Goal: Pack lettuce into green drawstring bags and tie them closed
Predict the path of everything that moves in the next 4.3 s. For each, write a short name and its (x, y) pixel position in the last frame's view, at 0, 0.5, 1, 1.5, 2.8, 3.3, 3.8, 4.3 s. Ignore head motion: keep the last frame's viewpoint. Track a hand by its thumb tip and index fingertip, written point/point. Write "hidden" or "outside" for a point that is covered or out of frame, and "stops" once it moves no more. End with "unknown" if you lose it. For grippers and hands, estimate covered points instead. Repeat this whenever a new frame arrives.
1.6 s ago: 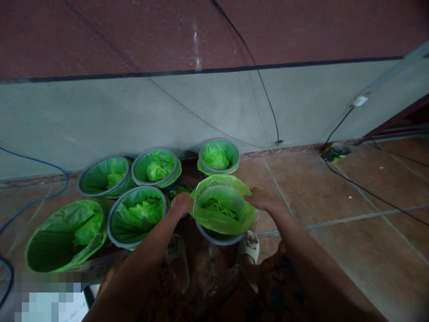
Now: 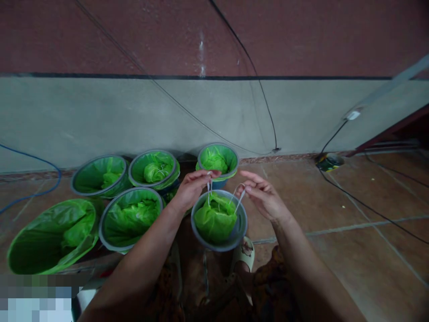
left hand: (212, 177)/(217, 177) (219, 180)/(224, 181) (219, 194)/(224, 199) unknown
right hand: (243, 188)/(238, 175) (218, 186)/(219, 194) (233, 177)/(233, 178) (227, 180)/(224, 174) (221, 196)/(219, 195) unknown

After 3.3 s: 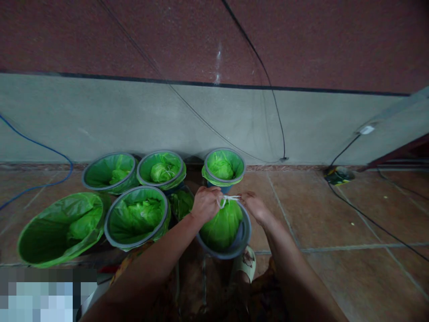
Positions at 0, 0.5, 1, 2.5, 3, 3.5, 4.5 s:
filled green drawstring bag: (221, 224) (220, 225) (220, 227) (221, 228) (222, 226) (222, 228) (230, 231)
left hand: (221, 198)/(222, 202) (227, 192)/(224, 201) (233, 200)/(232, 204) (229, 199)/(229, 194) (219, 208)/(221, 207) (226, 218)/(225, 221) (224, 207)/(223, 211)

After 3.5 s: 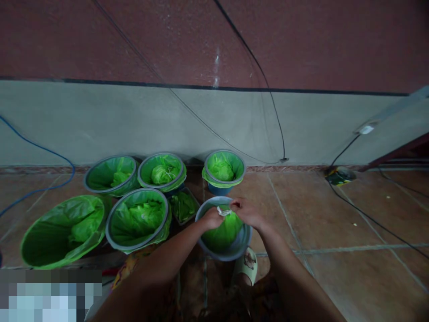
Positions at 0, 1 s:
filled green drawstring bag: (222, 230) (230, 232)
left hand: (226, 220)/(225, 222) (224, 208)/(224, 212)
right hand: (232, 208)/(229, 209) (225, 208)/(230, 188)

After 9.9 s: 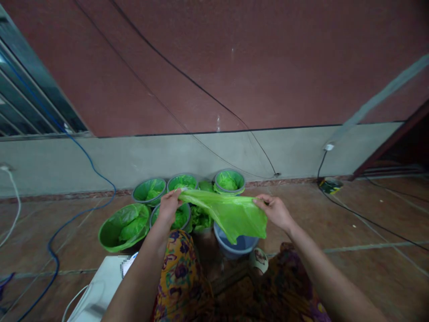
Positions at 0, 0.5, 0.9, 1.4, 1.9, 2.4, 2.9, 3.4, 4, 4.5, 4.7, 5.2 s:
empty green drawstring bag: (229, 213) (242, 235) (231, 232) (219, 229) (254, 194) (255, 196) (272, 192) (297, 197) (302, 207) (286, 205) (281, 206) (281, 210)
left hand: (182, 187)/(182, 193) (221, 209)/(216, 206) (187, 196)/(189, 199) (177, 192)/(178, 195) (203, 201)/(201, 204) (252, 215)/(255, 219) (254, 219)/(260, 219) (229, 211)/(231, 213) (224, 211)/(226, 213) (221, 201)/(221, 200) (223, 203)/(222, 199) (224, 203)/(225, 199)
right hand: (254, 201)/(253, 205) (256, 210)/(255, 215) (273, 213)/(267, 212) (268, 224)/(270, 223) (309, 216)/(310, 221) (255, 219)/(250, 210) (298, 223)/(291, 220) (374, 229)/(375, 226) (428, 237)/outside (403, 237)/(412, 235) (404, 238)/(408, 236) (401, 238)/(406, 239)

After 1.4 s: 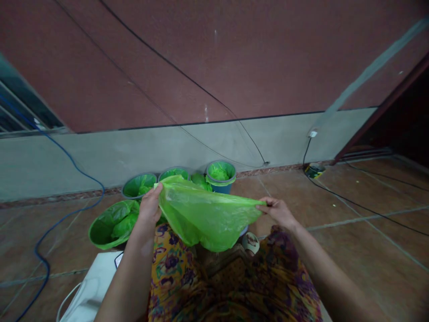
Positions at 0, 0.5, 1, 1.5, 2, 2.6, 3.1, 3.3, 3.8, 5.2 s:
empty green drawstring bag: (208, 216) (240, 180) (240, 181) (256, 176) (279, 179) (283, 188) (269, 188) (265, 189) (265, 192) (265, 193)
left hand: (165, 183)/(166, 187) (189, 188)/(188, 192) (238, 199)/(241, 203) (241, 203)/(247, 203) (218, 198)/(220, 201) (213, 199)/(215, 201) (210, 190)/(210, 189) (212, 192)/(211, 188) (212, 191)/(213, 187) (194, 177)/(193, 173)
right hand: (254, 207)/(256, 206) (291, 196)/(292, 201) (240, 202)/(236, 194) (278, 201)/(272, 199) (341, 200)/(343, 197) (383, 202)/(398, 200) (365, 205)/(373, 203) (366, 206)/(370, 204) (365, 206)/(369, 207) (356, 203)/(364, 202)

